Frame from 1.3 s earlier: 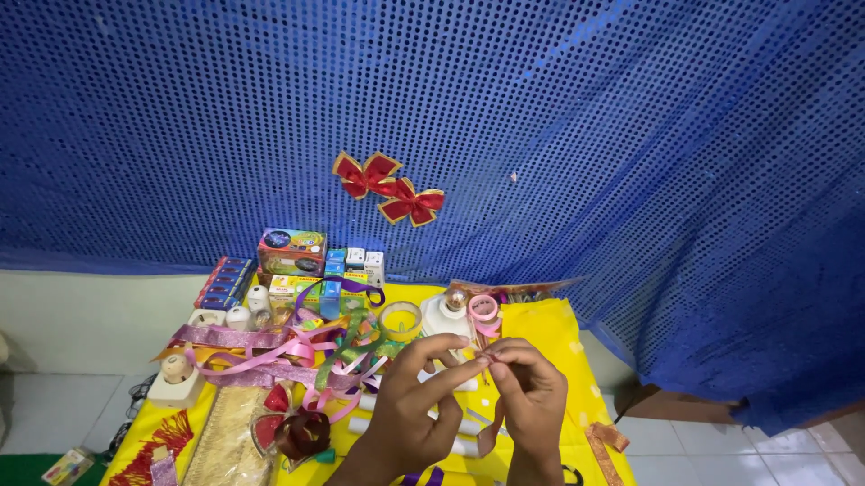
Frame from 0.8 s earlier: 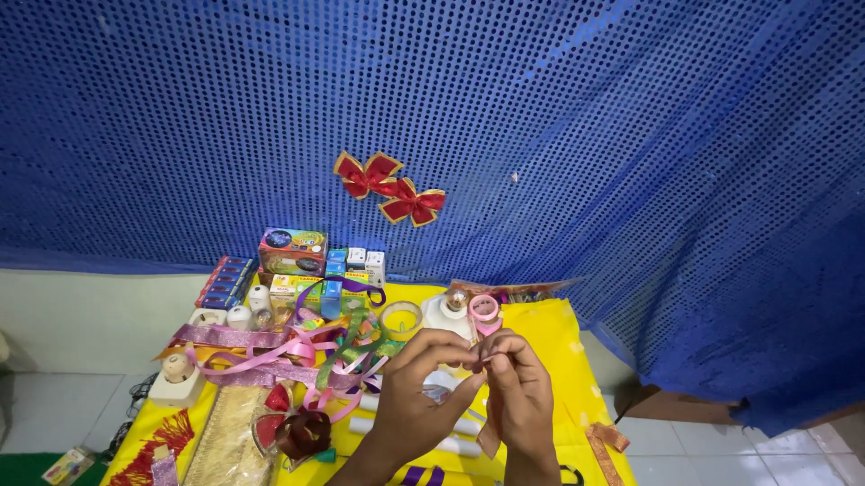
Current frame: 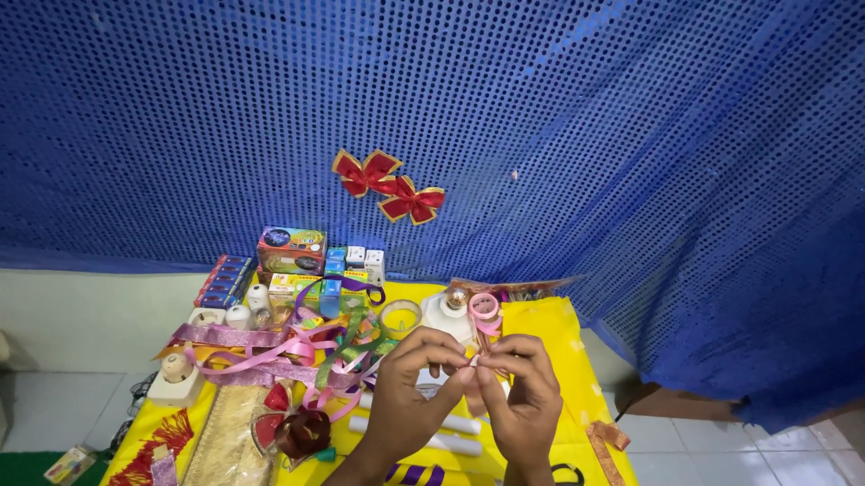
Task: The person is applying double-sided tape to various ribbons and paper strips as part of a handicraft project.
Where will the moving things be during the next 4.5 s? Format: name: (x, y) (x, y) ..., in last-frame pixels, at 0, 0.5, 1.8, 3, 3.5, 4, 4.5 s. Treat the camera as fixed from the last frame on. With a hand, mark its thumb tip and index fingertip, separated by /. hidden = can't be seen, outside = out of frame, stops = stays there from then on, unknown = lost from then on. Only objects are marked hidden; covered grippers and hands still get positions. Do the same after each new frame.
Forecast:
short copper-brown ribbon strip: (474, 390) (473, 357) (480, 396) (481, 406) (475, 387) (463, 377) (473, 364)
left hand: (471, 368)/(470, 369) (468, 368)/(468, 364) (467, 368)/(463, 370) (455, 366)/(459, 362) (460, 366)/(464, 347) (466, 356)/(463, 354) (469, 361)/(467, 367)
right hand: (482, 365)/(482, 360) (472, 366)/(472, 358) (476, 369)/(492, 352) (473, 367)/(515, 365) (483, 357)/(515, 355) (476, 354)/(507, 346) (473, 362)/(502, 343)

